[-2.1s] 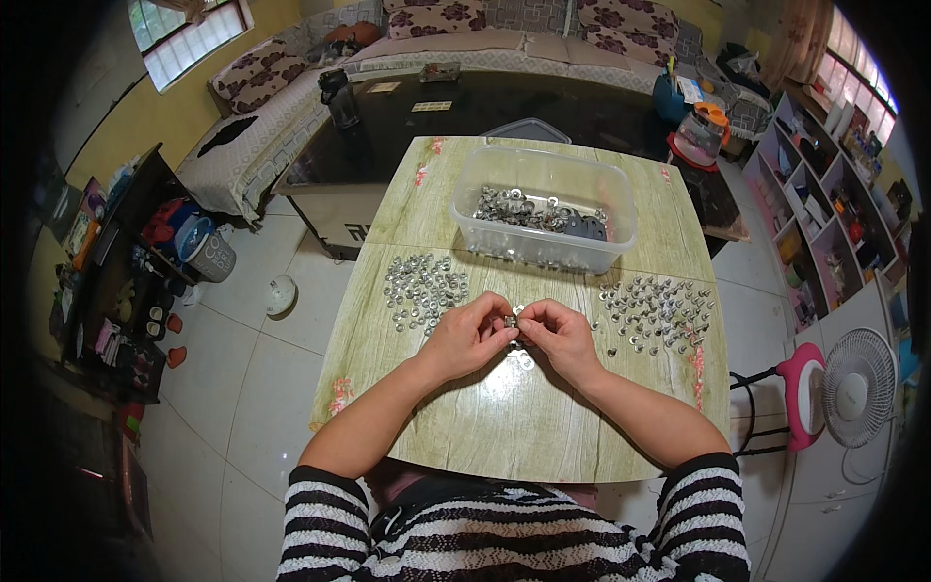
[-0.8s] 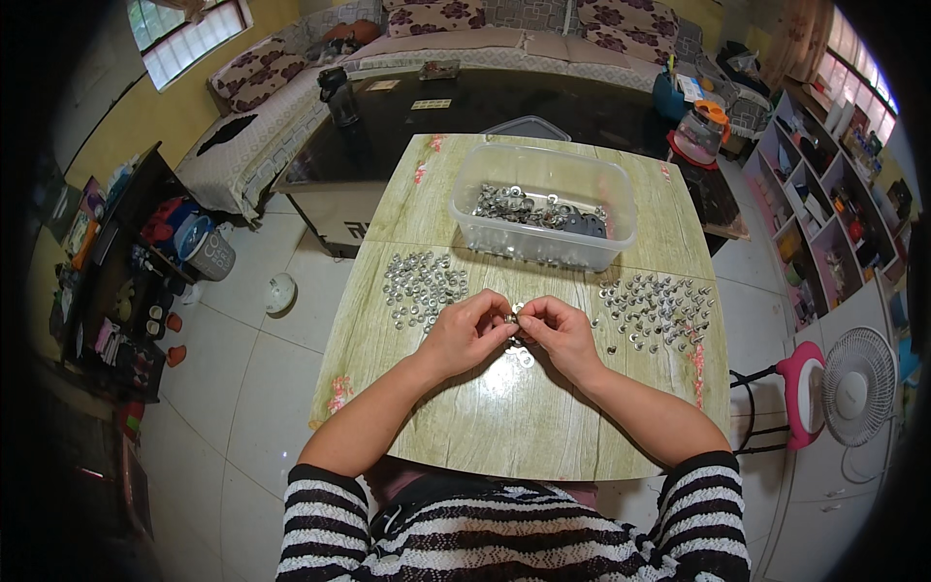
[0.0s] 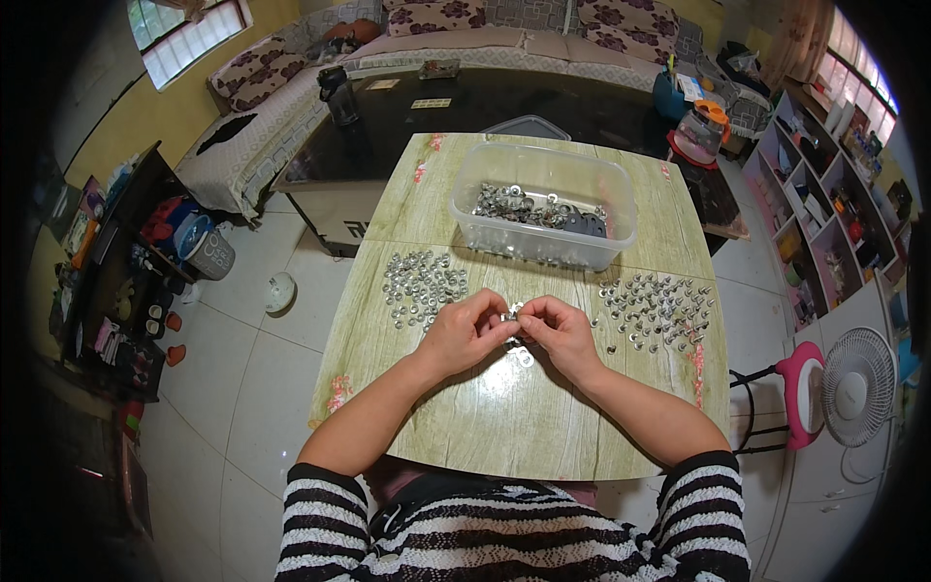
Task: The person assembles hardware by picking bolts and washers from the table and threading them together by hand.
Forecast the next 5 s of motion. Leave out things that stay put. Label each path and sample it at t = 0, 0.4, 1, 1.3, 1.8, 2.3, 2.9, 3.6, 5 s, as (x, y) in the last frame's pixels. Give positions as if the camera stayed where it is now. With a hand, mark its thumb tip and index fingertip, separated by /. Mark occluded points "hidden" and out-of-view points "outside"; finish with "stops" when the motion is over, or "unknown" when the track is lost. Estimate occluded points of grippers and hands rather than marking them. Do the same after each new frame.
small steel bolt: (515, 319) (515, 319) (515, 316) (516, 318) (521, 313) (523, 314) (522, 312) (526, 306) (554, 321)
small silver nut: (508, 317) (508, 317) (509, 316) (507, 317) (444, 264) (403, 249) (401, 252) hidden hidden
flat metal washer: hidden hidden hidden hidden hidden hidden hidden (523, 308) (551, 323)
left hand: (512, 327)/(501, 315) (511, 328)/(502, 315) (506, 322)/(501, 314) (502, 321)/(499, 313) (438, 266)/(439, 261) (400, 247)/(401, 244) (457, 280)/(457, 265) (522, 315)/(522, 295) (546, 327)/(550, 310)

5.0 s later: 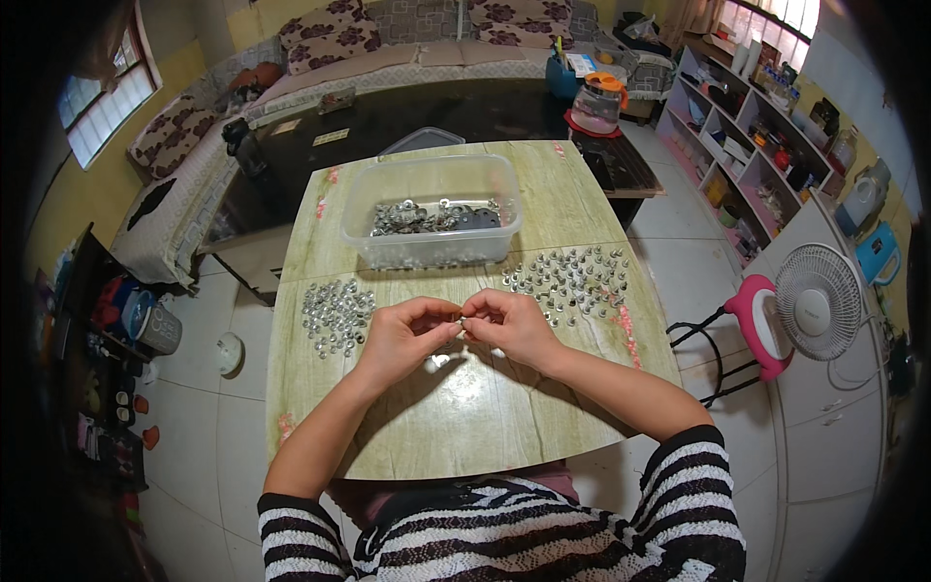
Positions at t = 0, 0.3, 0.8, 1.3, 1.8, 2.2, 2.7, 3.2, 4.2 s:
small steel bolt: (463, 320) (527, 270) (559, 247) (562, 255) hidden hidden hidden hidden hidden
flat metal washer: (460, 323) (449, 333) (441, 338) hidden hidden hidden hidden hidden hidden
small steel bolt: hidden hidden hidden hidden hidden (447, 217) (435, 199) (437, 323) (431, 325)
left hand: (454, 328)/(456, 311) (447, 340)/(446, 322) (437, 345)/(437, 330) (437, 343)/(436, 329) (430, 335)/(431, 325) unknown
right hand: (467, 323)/(465, 317) (528, 276)/(524, 270) (562, 245)/(564, 240) (565, 252)/(566, 247) (473, 202)/(468, 192) (456, 214)/(446, 212) (444, 201)/(441, 199) (438, 327)/(439, 313) (436, 331)/(440, 322)

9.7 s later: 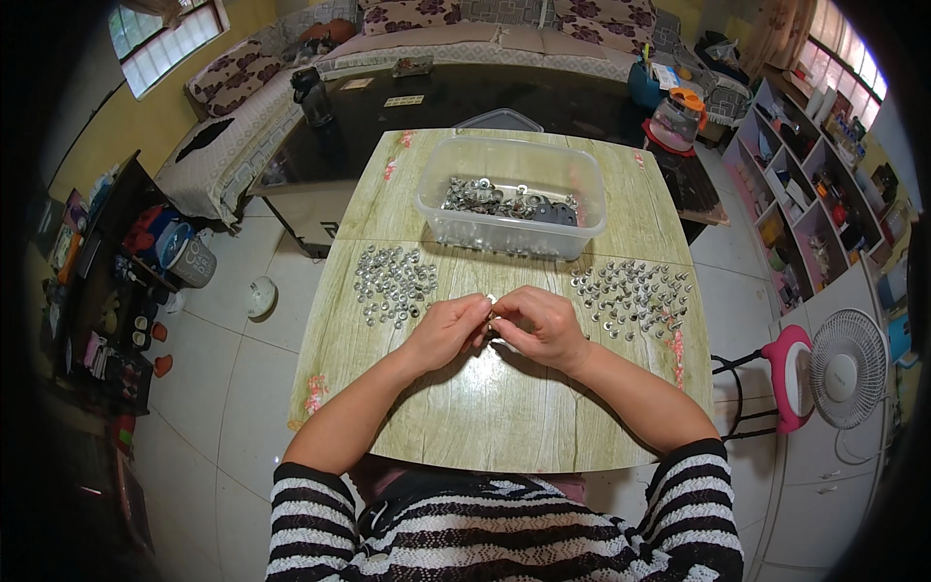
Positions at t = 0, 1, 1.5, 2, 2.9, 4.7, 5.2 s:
small steel bolt: (492, 316) (496, 317) (494, 315) (494, 315) (495, 316) (511, 296) (506, 298)
small silver nut: (489, 314) (490, 314) (491, 313) (491, 314) (493, 314) (400, 320) (400, 322)
left hand: (485, 301)/(486, 325) (486, 300)/(487, 323) (485, 299)/(487, 326) (486, 301)/(489, 322) (484, 295)/(484, 329) (391, 329)/(399, 308) (389, 328)/(396, 306)
right hand: (498, 322)/(501, 309) (499, 321)/(503, 308) (499, 321)/(503, 309) (497, 322)/(503, 309) (498, 321)/(503, 309) (514, 305)/(518, 295) (510, 305)/(513, 295)

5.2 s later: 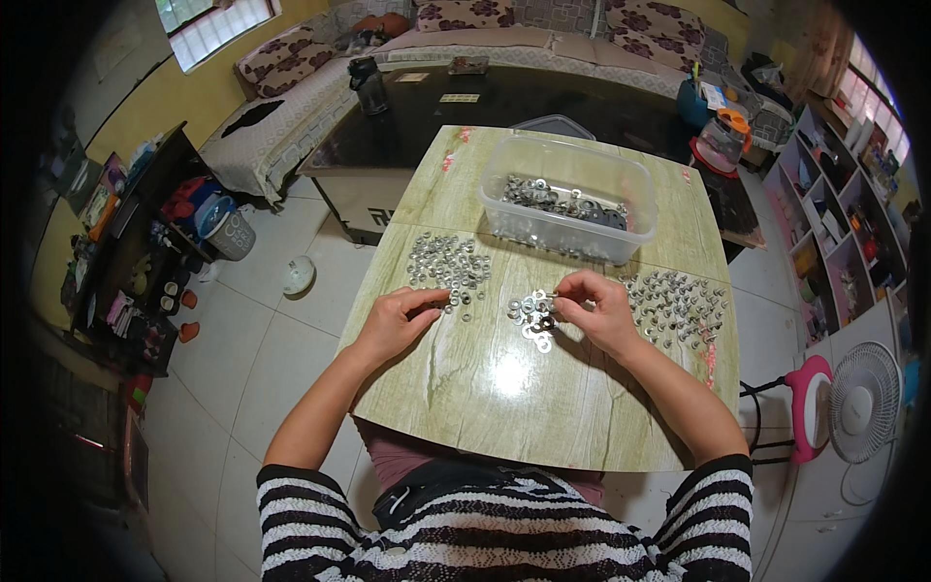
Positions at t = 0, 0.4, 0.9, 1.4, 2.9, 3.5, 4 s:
small steel bolt: (554, 295) (543, 307) (537, 315) (548, 318) (652, 245) hidden hidden
flat metal washer: (551, 295) (544, 303) (534, 314) (545, 319) (524, 314) hidden hidden
left hand: (436, 314)/(445, 293) (481, 315)/(485, 305) (527, 316)/(524, 315) (545, 316)/(540, 314) (518, 313)/(519, 310) stops
right hand: (557, 303)/(561, 293) (544, 315)/(547, 304) (545, 323)/(546, 310) (548, 327)/(548, 318) (653, 244)/(656, 237) (617, 204)/(610, 204) (613, 212)/(611, 212)

